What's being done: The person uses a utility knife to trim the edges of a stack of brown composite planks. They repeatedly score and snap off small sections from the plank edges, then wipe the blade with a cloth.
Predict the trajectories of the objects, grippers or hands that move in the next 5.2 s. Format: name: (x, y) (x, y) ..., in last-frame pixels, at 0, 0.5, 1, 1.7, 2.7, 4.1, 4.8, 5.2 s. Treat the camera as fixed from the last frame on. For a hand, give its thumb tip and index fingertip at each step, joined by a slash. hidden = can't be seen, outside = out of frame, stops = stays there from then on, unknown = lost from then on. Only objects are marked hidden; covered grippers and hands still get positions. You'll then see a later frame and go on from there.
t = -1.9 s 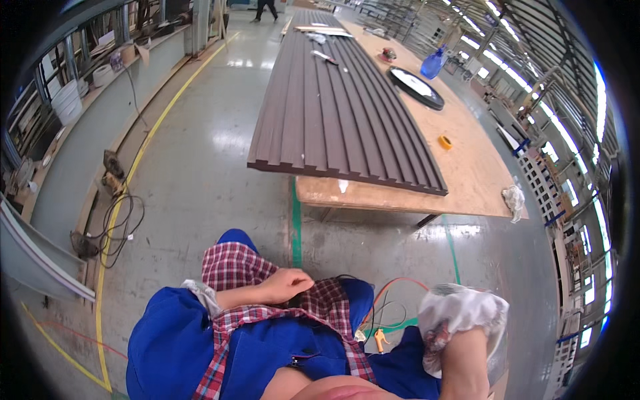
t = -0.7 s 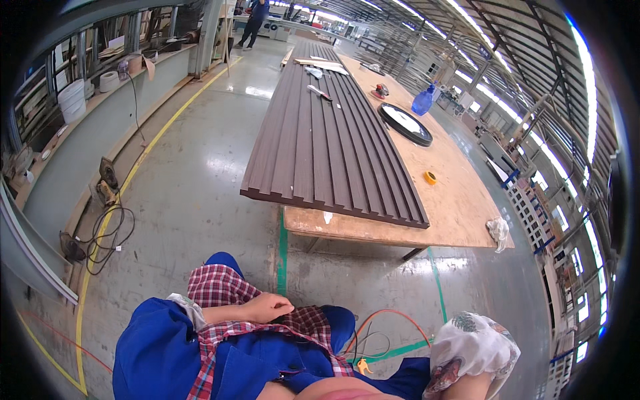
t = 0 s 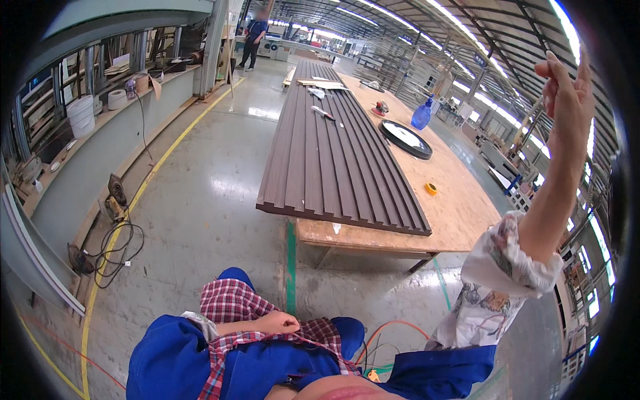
left hand: (298, 328)/(297, 329) (349, 370)/(372, 325) (324, 384)/(402, 323) outside/(370, 387) (309, 328)/(321, 325) (247, 294)/(220, 285) (231, 293)/(204, 289) (230, 292)/(210, 283)
right hand: (553, 62)/(557, 56) (424, 269)/(451, 256) (344, 293)/(354, 275) (352, 268)/(362, 256) (363, 237)/(366, 235) (335, 125)/(345, 120) (333, 123)/(337, 119) (336, 123)/(343, 120)

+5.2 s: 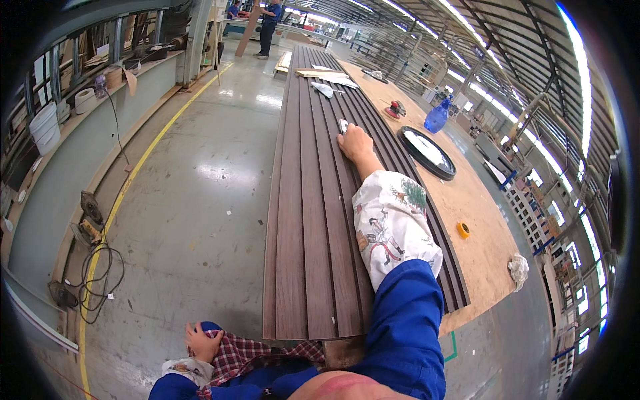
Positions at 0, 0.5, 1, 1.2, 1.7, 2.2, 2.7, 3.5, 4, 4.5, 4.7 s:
clear plastic blade case with label: (343, 126) (347, 108) (426, 164) (437, 300) outside outside (334, 384) outside outside (292, 387) (276, 375)
black and red case cap: (348, 127) (361, 120) (457, 199) (458, 321) outside (389, 396) (426, 374) (352, 399) (349, 396) (371, 390) (398, 385)
black snap-off knife blade: hidden hidden hidden hidden hidden hidden hidden (348, 386) (332, 372) (338, 365) (378, 346)
left hand: (220, 333)/(198, 323) (216, 328)/(206, 320) (215, 323)/(205, 316) (212, 326)/(207, 320) (307, 368)/(320, 350) (332, 373)/(338, 369) (287, 363)/(301, 360) (311, 384)/(308, 379) (304, 382)/(301, 376) (265, 362)/(273, 358) (231, 353)/(250, 352)
right hand: (341, 136)/(350, 133) (359, 121)/(364, 117) (442, 178)/(431, 174) (442, 289)/(440, 275) (382, 377)/(374, 366) (374, 373)/(367, 362) (423, 346)/(419, 338) (333, 373)/(335, 366) (332, 368)/(326, 364) (357, 356)/(352, 357) (397, 344)/(387, 346)

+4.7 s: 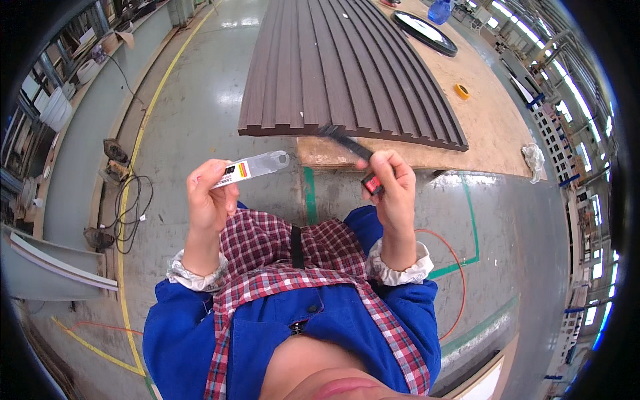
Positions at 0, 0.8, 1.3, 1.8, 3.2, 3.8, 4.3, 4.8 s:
clear plastic blade case with label: (245, 169) (310, 182) (318, 191) (324, 188) (486, 117) stops
black and red case cap: (372, 184) (361, 173) (381, 187) (375, 191) (500, 126) (490, 129) stops
black snap-off knife blade: (350, 145) (358, 120) (384, 135) (374, 145) (501, 108) (484, 124) stops
brown fluted composite panel: (332, 65) (332, 65) (332, 65) (332, 65) (332, 65) (332, 65) (328, 48) (326, 53)
left hand: (213, 165)/(232, 166) (289, 177)/(303, 178) (291, 182)/(307, 183) (302, 176)/(315, 174) (190, 122)/(214, 118) (225, 69)/(243, 87) (257, 85)/(257, 97) (249, 89)/(250, 101)
right hand: (378, 156)/(369, 161) (380, 152)/(376, 151) (402, 167)/(398, 164) (393, 176)/(392, 169) (511, 119)/(507, 120) (450, 106)/(462, 107) (429, 110)/(444, 107) (426, 113)/(441, 109)

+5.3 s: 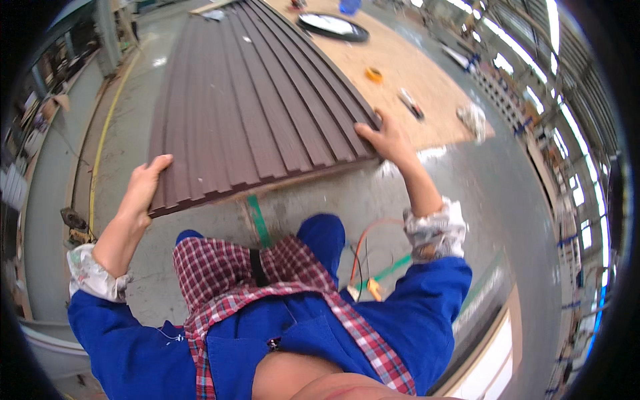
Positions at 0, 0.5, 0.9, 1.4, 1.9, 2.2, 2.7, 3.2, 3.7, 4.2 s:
brown fluted composite panel: (240, 95) (255, 104) (273, 72) stops
white cloth rag: (473, 120) (473, 120) (473, 120) (473, 120) (473, 120) (468, 105) (463, 73) (481, 90) (462, 91) (441, 111)
left hand: (168, 153)/(170, 164) (169, 152)/(176, 161) (160, 153)/(167, 157) (343, 166)/(361, 127) (358, 168)/(382, 143) (358, 174)/(378, 142) (361, 179)/(380, 148) (363, 178)/(384, 148) (367, 175)/(387, 147) (367, 169)/(387, 143)
right hand: (358, 126)/(377, 111) (411, 134)/(419, 128) (358, 157)/(354, 159) (375, 165)/(368, 162) (472, 139)/(477, 140) (470, 114)/(476, 114) (483, 49)/(483, 48) (522, 56)/(521, 53) (511, 54)/(511, 52) (410, 109)/(413, 112)

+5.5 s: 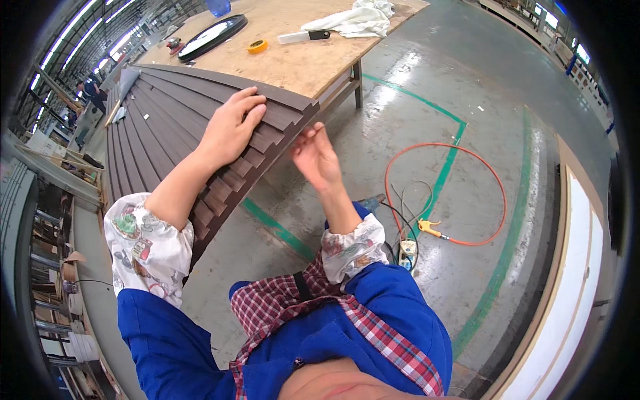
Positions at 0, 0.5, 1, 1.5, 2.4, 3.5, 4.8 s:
black snap-off knife blade: (303, 135) (306, 130) (308, 125) (314, 121) (291, 149) (290, 154) (233, 232)
left hand: (261, 108)/(262, 98) (243, 136)/(250, 114) unknown
right hand: (322, 133)/(318, 127) (302, 126)/(299, 117) (293, 133)/(294, 125) (304, 131)/(303, 120) (276, 163)/(275, 152) (277, 170)/(273, 158) (229, 230)/(229, 226)

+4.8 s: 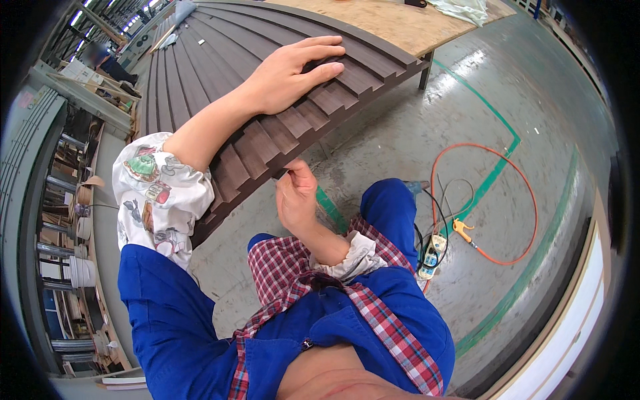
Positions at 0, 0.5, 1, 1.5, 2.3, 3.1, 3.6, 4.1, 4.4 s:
black snap-off knife blade: (282, 173) (304, 156) (316, 153) (329, 150) (372, 121) (363, 122) (358, 123) (338, 138) (328, 150)
brown fluted composite panel: (230, 65) (230, 65) (230, 65) (242, 97) (250, 107) (247, 91) stops
right hand: (277, 170)/(278, 165) (294, 162)/(294, 158) (301, 148)/(299, 137) (339, 151)/(330, 140) (363, 138)/(351, 130) (343, 130)/(341, 116) (333, 131)/(335, 122) (316, 147)/(322, 127) (302, 161)/(309, 138)

